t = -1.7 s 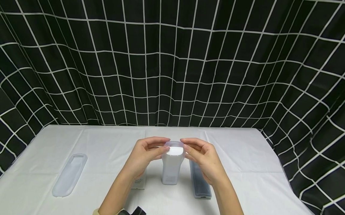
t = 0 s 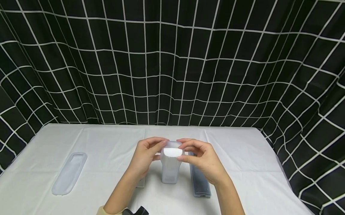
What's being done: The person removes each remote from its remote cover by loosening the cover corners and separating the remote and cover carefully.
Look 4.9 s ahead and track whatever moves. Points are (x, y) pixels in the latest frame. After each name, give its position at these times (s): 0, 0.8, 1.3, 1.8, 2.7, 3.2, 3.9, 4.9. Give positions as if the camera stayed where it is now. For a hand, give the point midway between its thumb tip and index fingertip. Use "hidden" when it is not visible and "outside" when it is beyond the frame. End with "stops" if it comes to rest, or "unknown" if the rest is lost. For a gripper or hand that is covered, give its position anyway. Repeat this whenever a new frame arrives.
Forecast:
left hand: (175, 139) (175, 141) (172, 147) (175, 154) (176, 157) stops
right hand: (186, 150) (188, 148) (188, 145) (186, 152) (183, 158) stops

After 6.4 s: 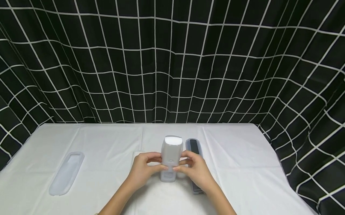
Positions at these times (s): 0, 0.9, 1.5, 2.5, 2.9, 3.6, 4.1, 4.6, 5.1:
white remote control: (171, 159) (169, 162) (169, 162) (169, 163) (171, 159) (175, 150) stops
translucent silicone remote cover: (170, 161) (167, 163) (166, 163) (166, 165) (167, 161) (170, 150) stops
left hand: (176, 157) (173, 153) (172, 152) (171, 154) (170, 152) (165, 149) (163, 150) (161, 147) (161, 147)
right hand: (182, 158) (193, 145) (195, 143) (193, 146) (195, 144) (202, 140) (201, 143) stops

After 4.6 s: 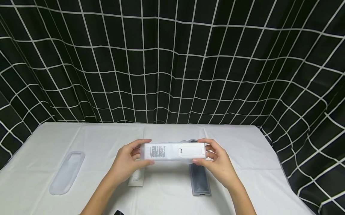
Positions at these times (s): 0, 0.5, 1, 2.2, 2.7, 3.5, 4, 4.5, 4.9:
left hand: (162, 148) (162, 148) (164, 150) (160, 151) (160, 148) (156, 142) (154, 142) stops

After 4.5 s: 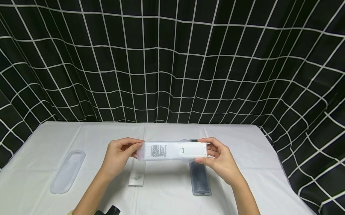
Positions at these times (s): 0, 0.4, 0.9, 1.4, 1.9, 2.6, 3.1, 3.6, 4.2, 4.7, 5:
white remote control: (176, 150) (176, 150) (177, 150) (179, 150) (179, 149) (181, 149) (182, 149) (183, 149) stops
left hand: (153, 142) (152, 141) (152, 141) (152, 141) (152, 142) (151, 141) (150, 141) (148, 141) stops
right hand: (202, 147) (203, 147) (204, 147) (205, 147) (206, 146) (207, 147) (207, 147) stops

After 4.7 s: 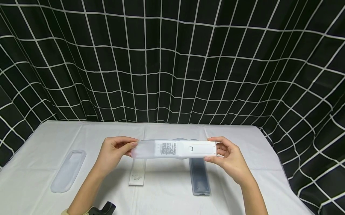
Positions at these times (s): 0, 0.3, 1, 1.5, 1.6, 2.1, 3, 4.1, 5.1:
white remote control: (185, 149) (186, 149) (187, 149) (188, 148) (188, 148) (191, 148) (192, 147) (195, 142) (193, 146)
translucent silicone remote cover: (161, 149) (160, 149) (159, 149) (158, 148) (157, 148) (154, 147) (153, 148) (157, 151) (157, 163)
left hand: (148, 140) (147, 140) (146, 140) (145, 139) (144, 139) (142, 139) (141, 141) (149, 144) (163, 152)
right hand: (210, 147) (210, 147) (212, 147) (212, 146) (212, 147) (215, 146) (214, 143) (221, 135) (219, 135)

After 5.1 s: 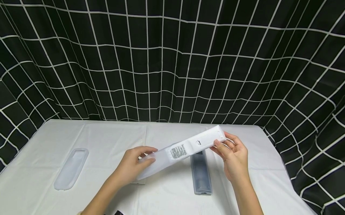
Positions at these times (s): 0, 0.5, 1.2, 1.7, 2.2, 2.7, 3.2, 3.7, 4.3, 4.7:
white remote control: (195, 145) (192, 146) (195, 144) (197, 143) (200, 142) (202, 142) (211, 139) (209, 141) (204, 149) (198, 153)
translucent silicone remote cover: (158, 162) (158, 163) (159, 162) (159, 164) (159, 164) (157, 165) (155, 163) (154, 162) (152, 160) (147, 157)
left hand: (165, 151) (166, 151) (166, 152) (166, 153) (166, 153) (166, 154) (162, 152) (161, 150) (161, 149) (155, 146)
right hand: (220, 134) (218, 135) (221, 133) (223, 133) (226, 133) (228, 132) (237, 130) (234, 130) (227, 132) (220, 134)

